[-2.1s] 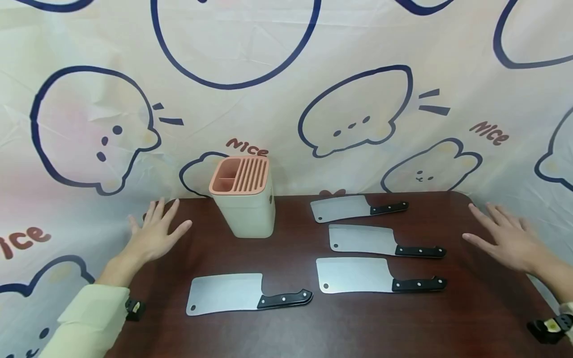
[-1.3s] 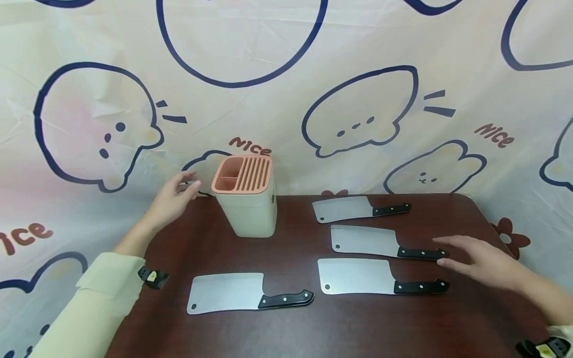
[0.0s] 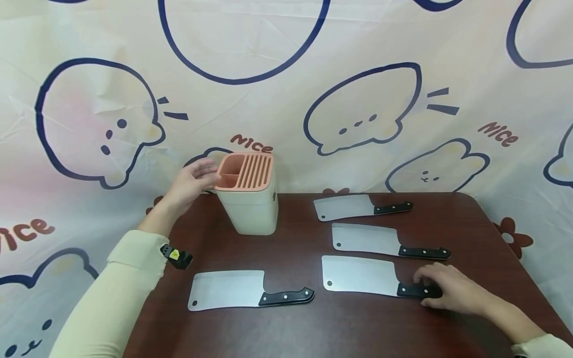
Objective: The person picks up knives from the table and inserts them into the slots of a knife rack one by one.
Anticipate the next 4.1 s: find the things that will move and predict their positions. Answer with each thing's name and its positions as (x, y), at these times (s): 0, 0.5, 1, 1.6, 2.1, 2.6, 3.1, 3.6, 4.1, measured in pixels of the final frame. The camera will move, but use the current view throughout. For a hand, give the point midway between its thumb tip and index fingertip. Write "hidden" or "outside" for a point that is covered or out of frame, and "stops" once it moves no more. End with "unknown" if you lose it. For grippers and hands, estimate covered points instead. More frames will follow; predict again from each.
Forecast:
steel cleaver with black handle: (381, 276) (382, 276) (390, 271) (387, 258) (387, 254) (384, 237) (369, 220) (356, 216) (353, 218)
left hand: (211, 168) (215, 170) (215, 170) (215, 170) (210, 164) (215, 150) (269, 162) (315, 179) (350, 197)
right hand: (410, 295) (420, 296) (433, 278) (422, 247) (411, 227) (404, 202) (381, 189) (364, 179) (357, 180)

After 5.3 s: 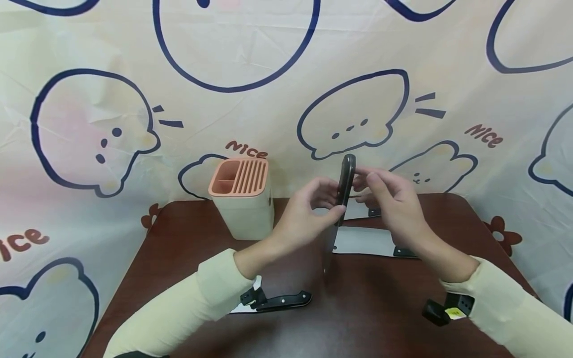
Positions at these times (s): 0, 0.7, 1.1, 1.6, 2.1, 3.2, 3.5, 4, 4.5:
steel cleaver with black handle: (338, 221) (319, 215) (303, 207) (277, 185) (254, 153) (239, 120) (242, 125) (250, 137) (256, 154)
left hand: (338, 198) (316, 188) (296, 179) (265, 154) (237, 118) (215, 82) (221, 88) (235, 106) (246, 126)
right hand: (355, 174) (381, 204) (395, 220) (411, 234) (419, 250) (419, 260) (420, 259) (425, 262) (433, 256)

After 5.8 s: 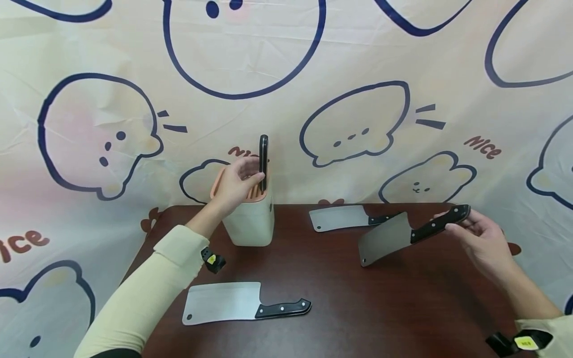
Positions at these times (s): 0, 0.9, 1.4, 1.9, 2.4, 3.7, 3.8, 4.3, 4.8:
steel cleaver with black handle: (403, 234) (397, 240) (375, 240) (358, 231) (351, 229) (347, 237) (346, 236) (335, 235) (323, 236)
left hand: (258, 167) (247, 157) (277, 167) (320, 186) (346, 204) (348, 209) (346, 208) (334, 205) (321, 203)
right hand: (438, 221) (416, 209) (390, 205) (371, 195) (359, 193) (352, 193) (353, 190) (351, 198) (355, 206)

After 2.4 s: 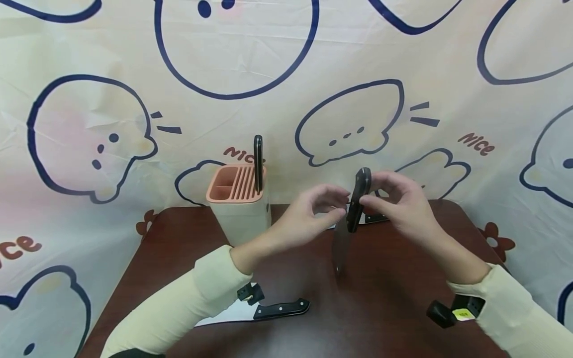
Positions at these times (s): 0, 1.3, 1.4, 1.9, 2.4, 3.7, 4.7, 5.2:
steel cleaver with black handle: (347, 228) (344, 235) (343, 235) (331, 235) (319, 235) (266, 234) (235, 209) (225, 185)
left hand: (342, 203) (344, 208) (342, 207) (330, 204) (317, 202) (255, 198) (217, 169) (204, 141)
right hand: (355, 191) (348, 192) (349, 189) (347, 197) (351, 205) (372, 210) (375, 223) (377, 225)

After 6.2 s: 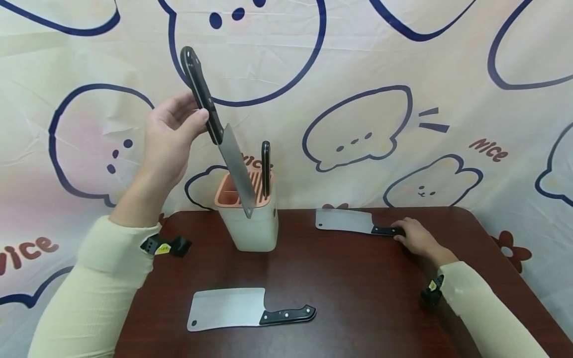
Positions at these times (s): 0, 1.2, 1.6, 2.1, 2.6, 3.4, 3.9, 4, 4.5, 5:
steel cleaver with black handle: (225, 144) (241, 146) (247, 158) (252, 170) (254, 179) (256, 185) stops
steel cleaver with black handle: (363, 223) (367, 227) (374, 225) (382, 216) (395, 218) (399, 218) (395, 229) (392, 231) (385, 239) (371, 242)
left hand: (201, 102) (222, 113) (232, 126) (241, 142) (247, 154) (250, 166) (249, 167) (249, 166) (235, 161) (254, 170)
right hand: (388, 232) (395, 242) (404, 236) (417, 210) (420, 196) (421, 190) (410, 200) (408, 201) (397, 212) (379, 214)

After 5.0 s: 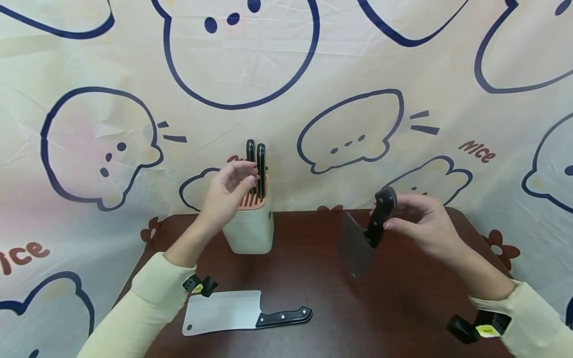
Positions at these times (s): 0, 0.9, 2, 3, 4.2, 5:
steel cleaver with black handle: (365, 242) (335, 243) (329, 246) (296, 235) (242, 195) (217, 158)
left hand: (249, 172) (315, 204) (327, 220) (289, 203) (224, 156) (193, 118)
right hand: (373, 214) (336, 209) (326, 209) (314, 239) (285, 311) (284, 320)

